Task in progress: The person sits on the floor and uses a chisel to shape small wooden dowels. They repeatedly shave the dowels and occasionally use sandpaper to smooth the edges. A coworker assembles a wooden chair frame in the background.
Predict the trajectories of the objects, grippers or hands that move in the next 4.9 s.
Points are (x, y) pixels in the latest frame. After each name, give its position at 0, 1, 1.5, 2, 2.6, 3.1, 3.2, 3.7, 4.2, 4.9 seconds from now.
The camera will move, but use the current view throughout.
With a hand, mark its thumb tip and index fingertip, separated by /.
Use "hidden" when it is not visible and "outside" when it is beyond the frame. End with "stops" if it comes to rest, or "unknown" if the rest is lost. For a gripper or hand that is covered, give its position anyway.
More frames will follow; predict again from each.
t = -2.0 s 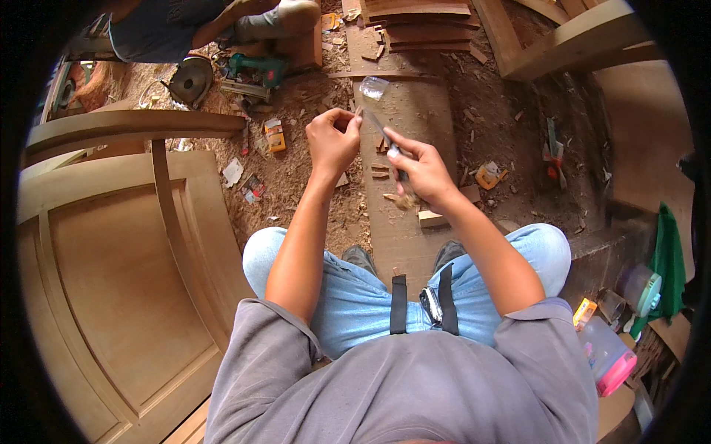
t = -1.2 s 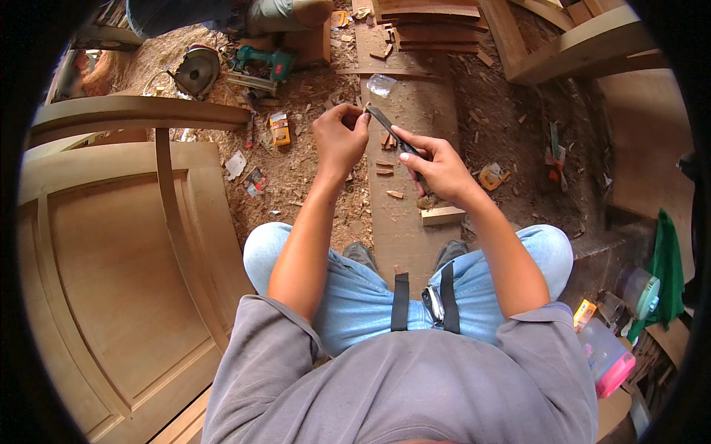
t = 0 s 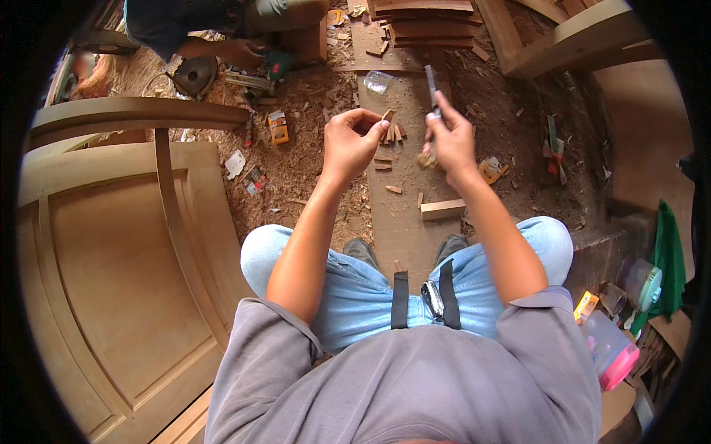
chisel with frayed handle end: (434, 111) (397, 133) (394, 137) (405, 137) (449, 109) (393, 139) (394, 140) (392, 145) (405, 128) (399, 135)
small whittled wooden dowel: (387, 117) (356, 94) (357, 99) (354, 97) (385, 117) (348, 96) (352, 96) stops
left hand: (381, 120)/(379, 121) (354, 100)/(361, 102) (357, 105)/(356, 107) (355, 105)/(353, 106) (374, 120)/(374, 118) (349, 103)/(349, 103) (351, 105)/(350, 104) (368, 121)/(364, 115) (358, 102)/(357, 102) (357, 100)/(362, 103)
right hand: (424, 118)/(430, 95) (395, 148)/(387, 117) (392, 154)/(384, 124) (401, 139)/(395, 111) (434, 116)/(440, 100) (392, 154)/(381, 124) (392, 155)/(380, 125) (401, 142)/(400, 125) (400, 137)/(397, 110) (395, 147)/(384, 121)

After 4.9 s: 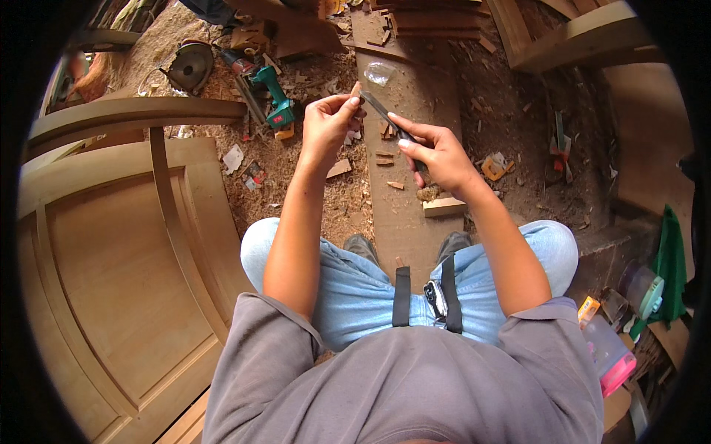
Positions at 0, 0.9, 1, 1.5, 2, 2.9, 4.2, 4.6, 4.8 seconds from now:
chisel with frayed handle end: (401, 133) (402, 129) (402, 128) (418, 115) (404, 128) (403, 126) (491, 93) (425, 114) (422, 119)
small whittled wooden dowel: (355, 90) (352, 86) (354, 89) (365, 87) (358, 90) (356, 88) (382, 115) (361, 97) (359, 99)
left hand: (357, 96)/(362, 98) (352, 92)/(359, 96) (362, 97)/(367, 103) (360, 93)/(371, 98) (368, 104)/(372, 106) (357, 93)/(362, 95) (371, 114)/(369, 112) (360, 100)/(356, 98) (353, 101)/(350, 99)
right hand: (397, 147)/(386, 119) (402, 144)/(389, 116) (405, 131)/(399, 107) (417, 124)/(409, 91) (412, 126)/(406, 104) (399, 144)/(390, 117) (475, 92)/(483, 77) (418, 122)/(418, 92) (416, 130)/(415, 102)

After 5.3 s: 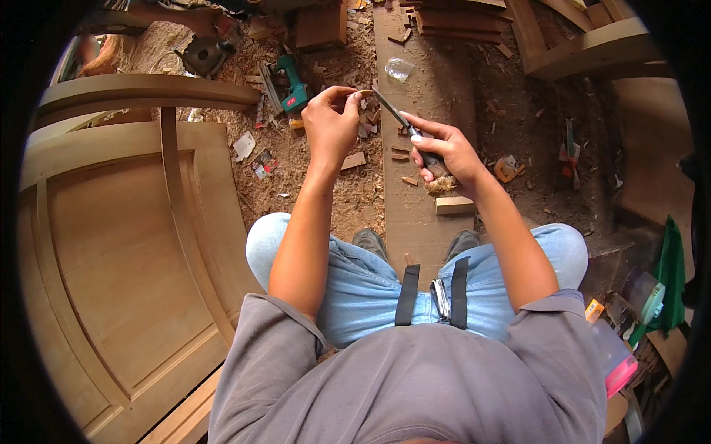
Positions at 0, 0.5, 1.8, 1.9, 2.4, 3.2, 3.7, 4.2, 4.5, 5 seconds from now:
chisel with frayed handle end: (411, 131) (446, 123) (441, 186) (435, 175) (421, 162) (419, 138) (423, 149) (422, 140) (422, 134) (421, 124)
small whittled wooden dowel: (364, 93) (360, 103) (408, 123) (421, 136) (414, 125) (408, 96) (411, 103) (410, 94) (409, 89) (408, 80)
left hand: (357, 92)/(356, 91) (354, 103)/(352, 101) (411, 124)/(406, 120) (419, 135)/(416, 132) (406, 124)/(406, 128) (398, 99)/(401, 105) (399, 106)/(401, 110) (397, 111)/(394, 100) (408, 103)/(394, 84) (397, 81)/(400, 88)
right hand: (415, 142)/(401, 117) (441, 124)/(445, 109) (431, 184)/(435, 178) (421, 177)/(431, 171) (417, 151)/(419, 147) unknown

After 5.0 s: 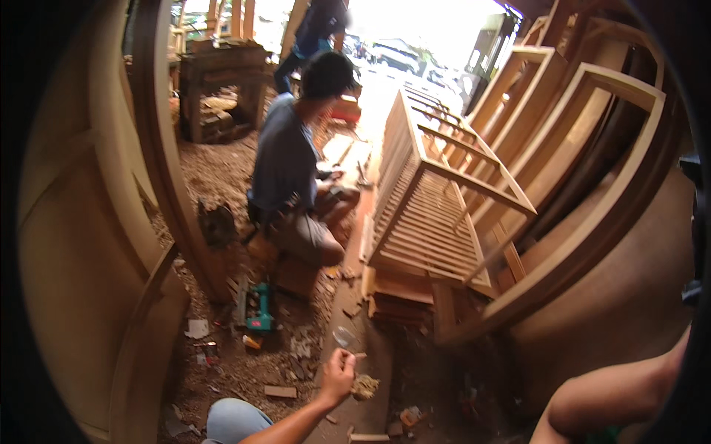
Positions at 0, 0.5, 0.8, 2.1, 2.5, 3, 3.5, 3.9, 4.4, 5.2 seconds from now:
chisel with frayed handle end: (360, 384) (356, 389) (357, 387) (351, 385) (349, 383) (355, 397) (363, 377) (387, 372) (398, 373) (394, 375)
small whittled wooden dowel: (359, 355) (357, 358) (358, 356) (352, 355) (349, 354) (357, 380) (371, 353) (422, 369) (352, 320) (375, 342)
left hand: (353, 355)/(351, 359) (351, 359)/(349, 363) (349, 357)/(348, 361) (345, 356)/(344, 360) (342, 356)/(342, 360) (353, 379)/(348, 378) (366, 352)/(363, 353) (414, 371)/(414, 364) (349, 321)/(350, 323) (373, 344)/(371, 344)
right hand: (520, 282)/(538, 254) (552, 326)/(572, 293) (565, 334)/(586, 302) (603, 390)/(648, 349) (410, 372)/(423, 340) (343, 416)/(354, 395) (370, 361)/(346, 377) (399, 369)/(389, 368) (397, 367)/(401, 347) (384, 380)/(388, 351)

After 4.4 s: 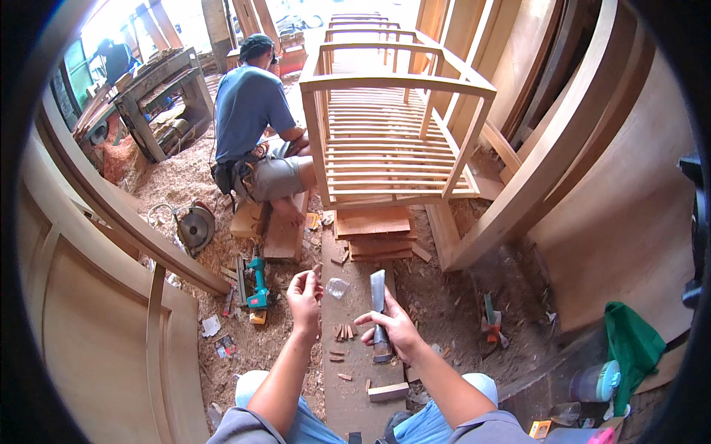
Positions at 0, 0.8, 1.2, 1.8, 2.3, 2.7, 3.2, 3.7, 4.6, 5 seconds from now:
chisel with frayed handle end: (380, 316) (377, 319) (376, 324) (372, 322) (369, 327) (392, 295) (359, 327) (372, 308) (376, 326) (380, 343)
small whittled wooden dowel: (317, 269) (352, 286) (353, 291) (327, 282) (350, 292) (340, 292) (339, 293) (325, 284) (328, 284) (335, 290)
left hand: (313, 272)/(317, 272) (348, 288)/(349, 289) (350, 293)/(348, 293) (324, 287)/(324, 287) (345, 298)/(344, 294) (337, 297)/(335, 296) (336, 299)/(334, 296) (322, 289)/(321, 288) (323, 291)/(322, 288) (333, 293)/(330, 290)
right hand: (374, 310)/(379, 285) (367, 326)/(364, 293) (370, 327)/(365, 297) (366, 319)/(364, 297) (361, 324)/(357, 304) (389, 284)/(389, 267) (353, 323)/(348, 305) (367, 296)/(365, 279) (364, 329)/(373, 310) (375, 357)/(373, 343)

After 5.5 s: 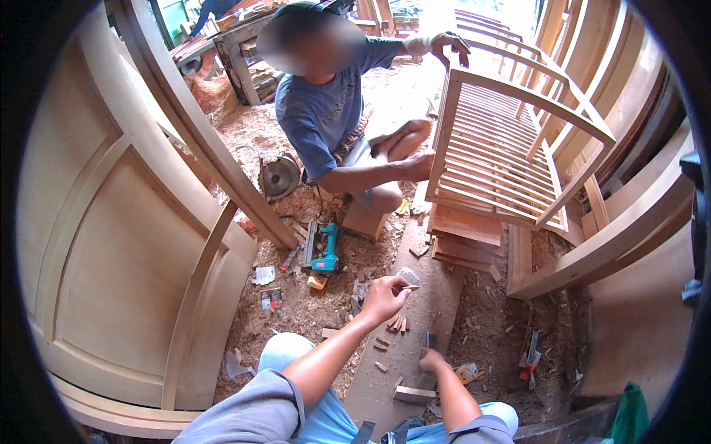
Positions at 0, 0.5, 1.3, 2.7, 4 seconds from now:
chisel with frayed handle end: (430, 347) (436, 322) (439, 316) (455, 352) (456, 355)
small whittled wooden dowel: (411, 287) (387, 310) (375, 363) (378, 334) (381, 331)
left hand: (409, 290)/(406, 286) (384, 313)/(381, 308) (369, 365)/(371, 359) (376, 333)/(375, 327) (377, 332)/(377, 324)
right hand: (423, 364)/(420, 351) (424, 336)/(427, 336) (441, 334)/(443, 331) (463, 379)/(462, 373) (463, 378)/(462, 374)

